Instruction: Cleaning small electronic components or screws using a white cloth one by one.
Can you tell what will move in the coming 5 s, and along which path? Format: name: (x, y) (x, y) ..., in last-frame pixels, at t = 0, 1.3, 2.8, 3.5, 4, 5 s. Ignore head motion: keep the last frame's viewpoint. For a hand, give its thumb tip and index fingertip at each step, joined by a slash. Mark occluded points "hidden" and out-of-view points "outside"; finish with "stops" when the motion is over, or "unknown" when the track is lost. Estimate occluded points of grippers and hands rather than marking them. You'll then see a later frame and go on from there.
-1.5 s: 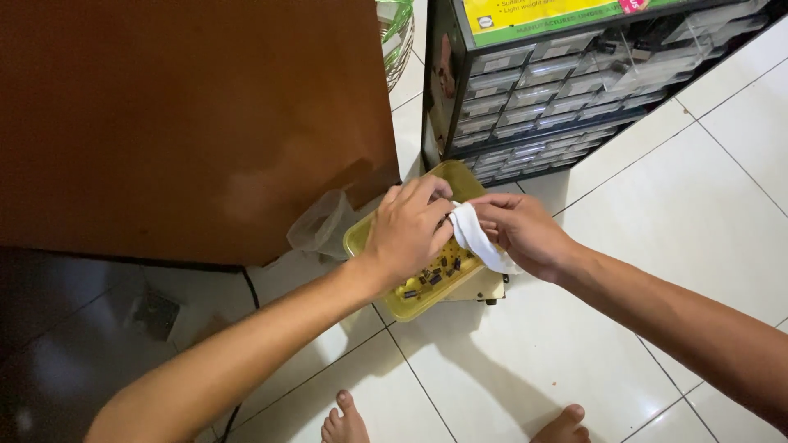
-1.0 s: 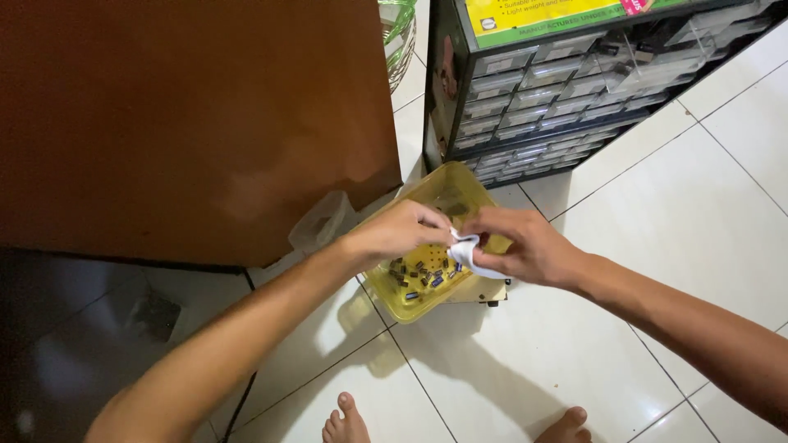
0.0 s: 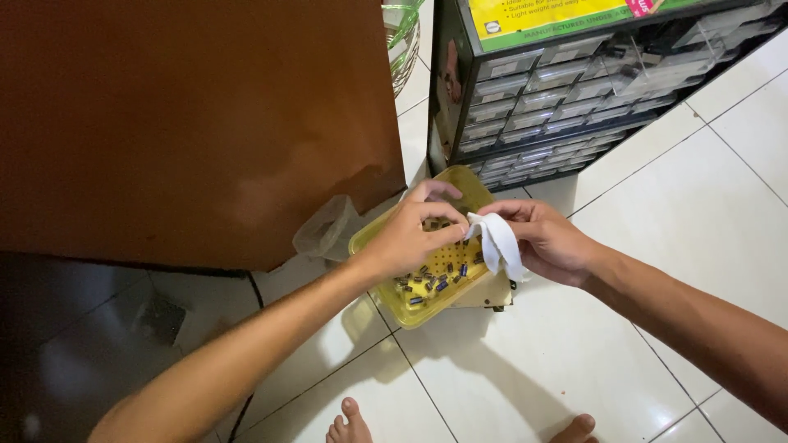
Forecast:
white cloth: (497, 242) (491, 241) (497, 256) (496, 210) (467, 235) (490, 249)
left hand: (464, 232)/(465, 229) (468, 222)/(469, 211) (464, 225)/(464, 214) (474, 236)/(474, 228) (464, 235)/(462, 221) (465, 233)/(476, 229)
right hand: (489, 228)/(474, 223) (482, 218)/(480, 200) (475, 222)/(471, 205) (511, 190)/(507, 185) (475, 243)/(469, 225) (485, 231)/(468, 245)

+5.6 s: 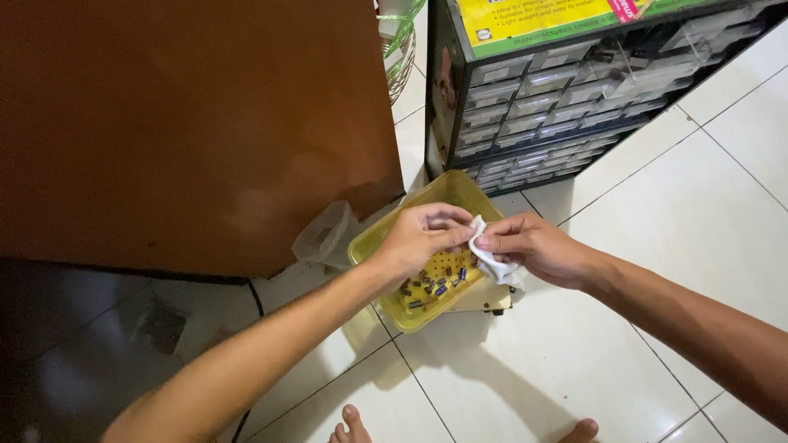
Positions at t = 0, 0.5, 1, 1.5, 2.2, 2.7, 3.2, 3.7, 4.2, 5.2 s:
white cloth: (491, 256) (490, 247) (479, 257) (488, 254) (503, 203) (493, 211) (504, 210) (500, 227) (494, 221) (484, 211)
small dark capacitor: hidden hidden hidden hidden hidden hidden (455, 226) (476, 219) (474, 216) (471, 211)
left hand: (471, 233)/(470, 216) (464, 227)/(464, 213) (597, 83)/(603, 84) (646, 66)/(664, 47) (437, 229)/(442, 229) (442, 247)/(438, 240) (453, 237)/(455, 229) (468, 229)/(473, 222) (474, 225)/(469, 217) (470, 214)/(468, 205)
right hand: (473, 243)/(473, 260) (476, 249)/(477, 263) (473, 268)/(482, 280) (481, 264)/(488, 274) (497, 205)/(492, 217) (491, 215)/(489, 233) (496, 213)/(489, 226) (481, 228)/(476, 222) (480, 224)/(480, 219) (473, 221)/(477, 212)

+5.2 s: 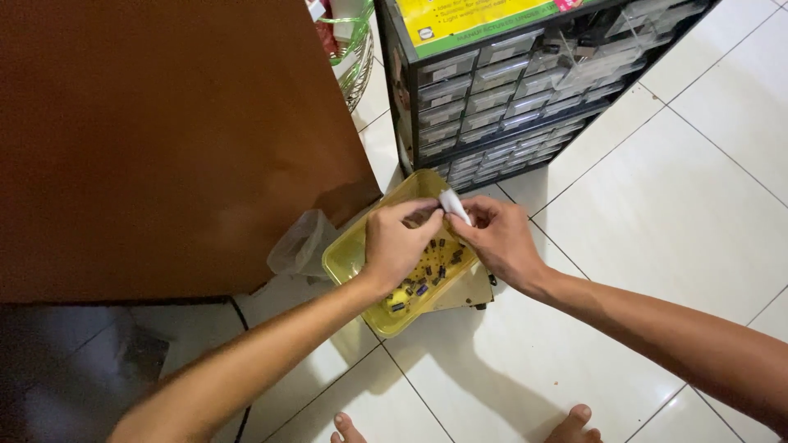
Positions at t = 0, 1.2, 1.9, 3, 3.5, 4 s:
white cloth: (456, 208) (470, 215) (442, 218) (482, 232) (491, 226) (483, 205)
left hand: (441, 212)/(438, 203) (441, 207)/(447, 212) (425, 198)/(444, 196) (453, 211)/(448, 195) (445, 204)/(442, 191) (460, 217)/(455, 204)
right hand: (445, 218)/(448, 209) (455, 220)/(454, 212) (431, 236)/(434, 221) (457, 209)/(451, 220) (472, 202)/(461, 207) (460, 217)/(466, 221)

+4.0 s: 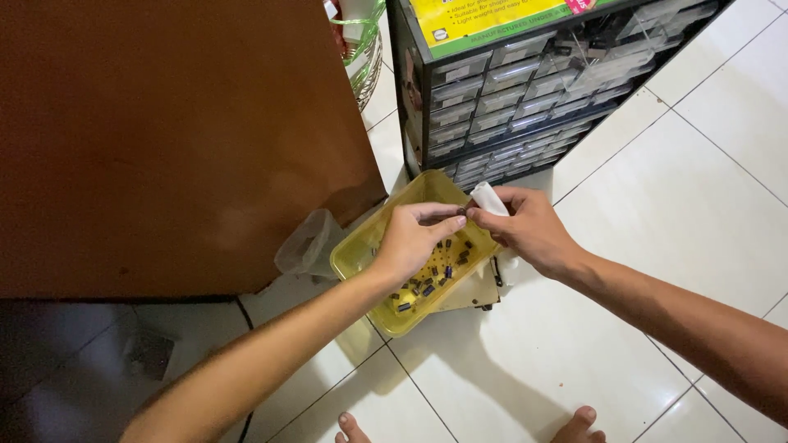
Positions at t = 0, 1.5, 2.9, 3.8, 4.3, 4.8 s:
white cloth: (491, 207) (489, 211) (499, 206) (487, 218) (482, 215) (471, 225)
small dark capacitor: (463, 212) (462, 222) (471, 220) (465, 229) (462, 216) (454, 219)
left hand: (468, 219)/(462, 206) (458, 229)/(457, 220) (465, 221)/(470, 213) (456, 236)/(460, 232) (457, 227)/(459, 223) (448, 219)/(450, 217)
right hand: (467, 218)/(474, 223) (471, 227)/(481, 234) (472, 236)/(471, 218) (475, 233)/(476, 239) (472, 229)/(468, 224) (477, 228)/(464, 218)

